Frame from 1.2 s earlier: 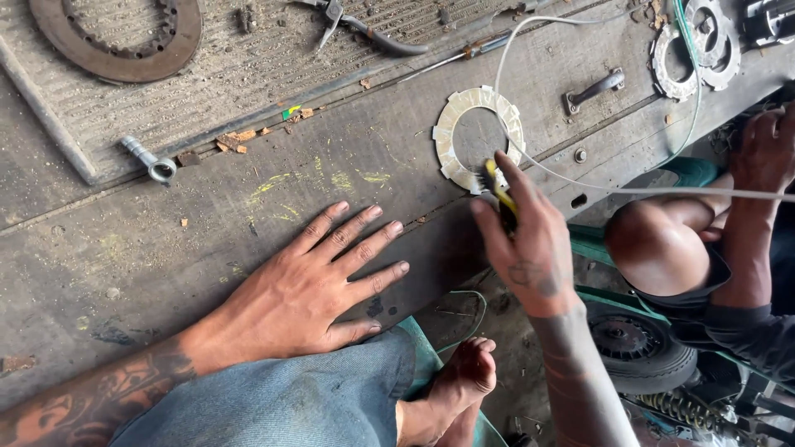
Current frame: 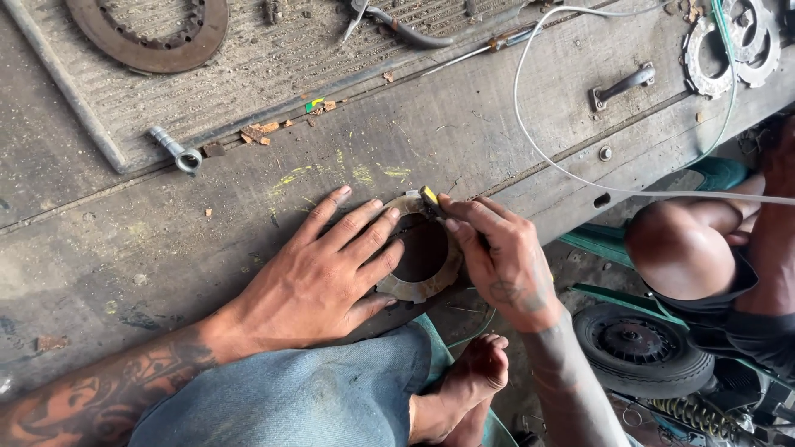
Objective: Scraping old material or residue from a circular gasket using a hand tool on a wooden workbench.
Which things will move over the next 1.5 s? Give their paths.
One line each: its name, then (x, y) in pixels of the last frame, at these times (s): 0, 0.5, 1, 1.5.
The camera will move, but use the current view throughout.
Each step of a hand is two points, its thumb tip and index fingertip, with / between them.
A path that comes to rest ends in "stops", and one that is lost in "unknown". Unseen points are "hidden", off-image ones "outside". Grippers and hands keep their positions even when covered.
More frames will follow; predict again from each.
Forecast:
yellow-handled wire brush: (472, 236) (541, 223) (526, 179) (536, 188)
left hand: (393, 302)/(400, 244) (395, 302)/(399, 244) (397, 303)/(418, 227) (422, 286)/(433, 207)
right hand: (454, 220)/(438, 199) (508, 196)/(507, 185) (492, 172)/(483, 164) (490, 176)/(489, 167)

